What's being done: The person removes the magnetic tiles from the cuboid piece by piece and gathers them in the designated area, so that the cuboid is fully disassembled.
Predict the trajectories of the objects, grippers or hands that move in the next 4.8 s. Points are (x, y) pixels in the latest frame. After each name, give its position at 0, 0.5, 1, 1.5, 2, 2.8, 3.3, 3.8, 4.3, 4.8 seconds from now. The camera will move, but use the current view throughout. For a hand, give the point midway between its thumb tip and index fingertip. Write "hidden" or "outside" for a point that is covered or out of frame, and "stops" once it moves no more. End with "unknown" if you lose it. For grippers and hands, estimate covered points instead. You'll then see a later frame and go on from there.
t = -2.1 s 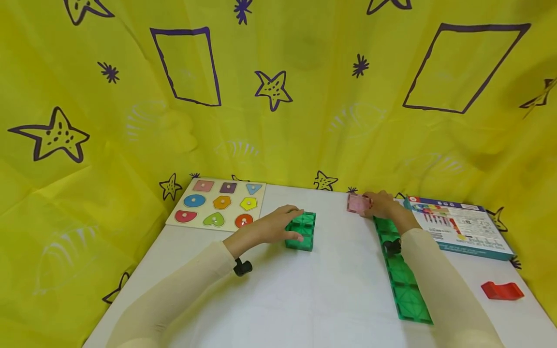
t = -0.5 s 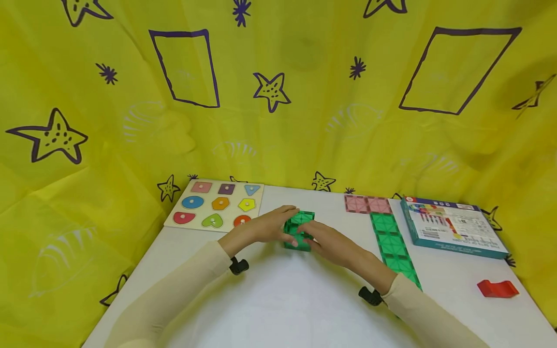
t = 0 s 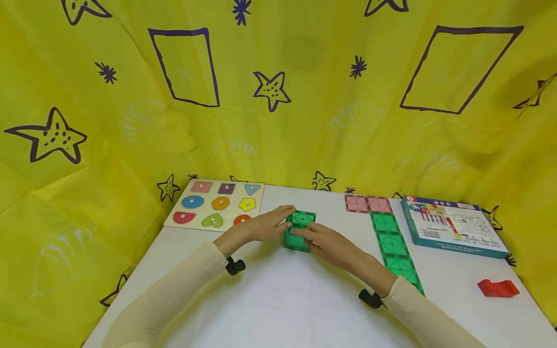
green square magnetic tile: (297, 240) (298, 242) (304, 257) (340, 234) (358, 226) (361, 221) stops
right hand: (303, 241) (304, 245) (310, 250) (346, 227) (366, 216) (364, 209) (322, 212) (310, 216) (310, 214) (313, 209)

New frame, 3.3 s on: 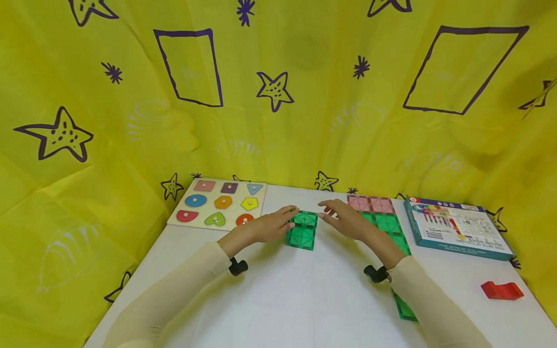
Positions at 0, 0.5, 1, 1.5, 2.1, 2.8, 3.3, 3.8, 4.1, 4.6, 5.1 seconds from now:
green square magnetic tile: (305, 218) (304, 218) (305, 218) (309, 215) (338, 211) (370, 232) (370, 245) stops
right hand: (324, 212) (312, 216) (312, 214) (315, 209) (347, 205) (379, 224) (375, 236) (372, 235) (372, 235) (352, 232) (313, 238)

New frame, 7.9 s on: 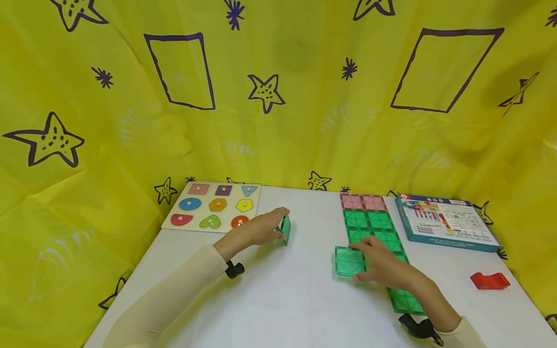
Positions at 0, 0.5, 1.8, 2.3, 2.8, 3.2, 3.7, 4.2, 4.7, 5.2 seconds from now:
green square magnetic tile: (350, 262) (365, 268) (368, 262) stops
green square magnetic tile: (285, 229) (286, 229) (286, 229) (290, 230) (291, 228) (291, 227) (290, 229) (294, 233) (317, 242) (350, 273)
left hand: (292, 224) (292, 224) (294, 225) (294, 225) (296, 226) (295, 226) (293, 227) (288, 232) (279, 242) (279, 242)
right hand: (353, 264) (368, 272) (312, 241) (291, 232) (292, 230) (291, 231) (295, 233) (300, 236) (321, 244) (354, 275)

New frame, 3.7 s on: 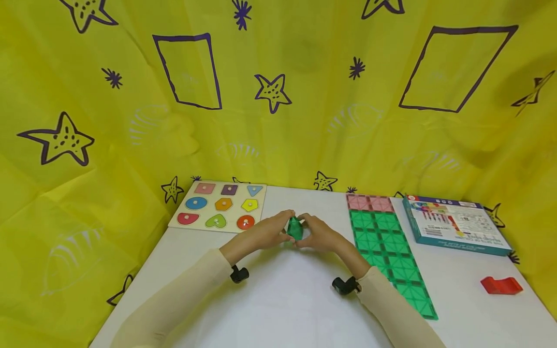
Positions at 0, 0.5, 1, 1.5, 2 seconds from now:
green square magnetic tile: (295, 229) (299, 233) (323, 243) (356, 275) (375, 298)
left hand: (299, 227) (293, 232) (284, 242) stops
right hand: (300, 234) (305, 237) (327, 245) (360, 277) (379, 302)

